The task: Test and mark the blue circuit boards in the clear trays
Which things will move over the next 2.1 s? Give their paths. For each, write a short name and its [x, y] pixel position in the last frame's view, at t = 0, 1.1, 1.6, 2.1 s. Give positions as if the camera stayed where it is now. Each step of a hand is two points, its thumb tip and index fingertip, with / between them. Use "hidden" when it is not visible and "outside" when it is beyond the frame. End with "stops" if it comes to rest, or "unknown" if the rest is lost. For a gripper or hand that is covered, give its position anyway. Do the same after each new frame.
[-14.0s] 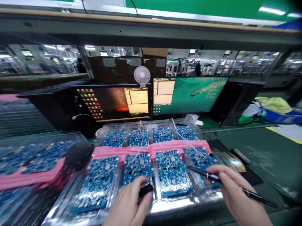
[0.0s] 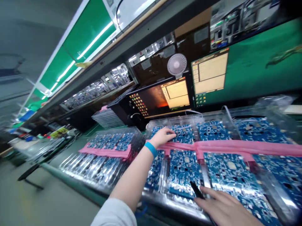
black marker pen: [202, 200] outside outside outside
white test cable: [189, 113] [190, 126] stops
short blue cable with white connectors: hidden [141, 217] [148, 214] [142, 211]
left hand: [174, 136]/[174, 135] outside [139, 219]/outside [136, 223]/[140, 220]
right hand: [207, 223]/[196, 202] outside/[204, 210] outside/[203, 212] outside/[204, 211]

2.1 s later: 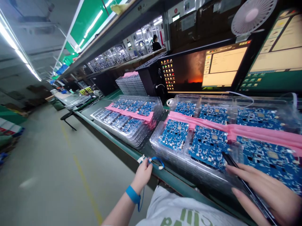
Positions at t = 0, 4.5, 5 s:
short blue cable with white connectors: [156, 159] [158, 122] [158, 122]
left hand: [151, 164]/[153, 163] [253, 155]/[251, 149] [264, 152]/[269, 138]

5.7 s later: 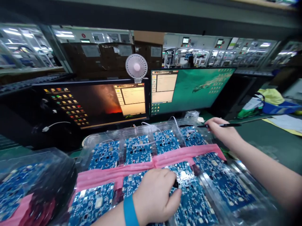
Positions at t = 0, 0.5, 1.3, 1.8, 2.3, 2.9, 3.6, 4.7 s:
black marker pen: [221, 126] [203, 124] [229, 131] [203, 157] [203, 157] [198, 175] [177, 161] [178, 163]
black marker cap: [176, 183] [173, 176] [168, 168] [167, 166] [168, 167] hidden hidden hidden
left hand: [179, 191]/[174, 189] [177, 180]/[176, 179] [173, 171]/[172, 168] [170, 169]/[170, 167] [171, 171]/[170, 170] [178, 190]/[181, 181] [168, 173]/[167, 169] [170, 175]/[168, 172]
right hand: [209, 124]/[205, 126] [198, 124]/[200, 129] [213, 123]/[206, 127] [193, 149]/[191, 157] [194, 149]/[192, 158] [183, 167]/[170, 169] [189, 136]/[190, 137] [191, 134]/[193, 138]

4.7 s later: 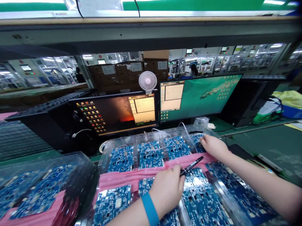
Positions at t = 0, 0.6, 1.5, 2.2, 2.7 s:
black marker pen: [191, 166] [214, 182] [213, 182] [210, 181] [208, 180]
white test cable: [186, 130] [172, 132] [171, 131] [167, 136] [165, 135]
left hand: [183, 178]/[181, 175] [195, 199]/[195, 186] [195, 197]/[195, 184] [194, 195]/[194, 183] [191, 194]/[191, 183]
right hand: [201, 139]/[205, 144] [176, 143]/[179, 147] [174, 143]/[177, 147] [173, 147]/[175, 150] [171, 146]/[174, 148]

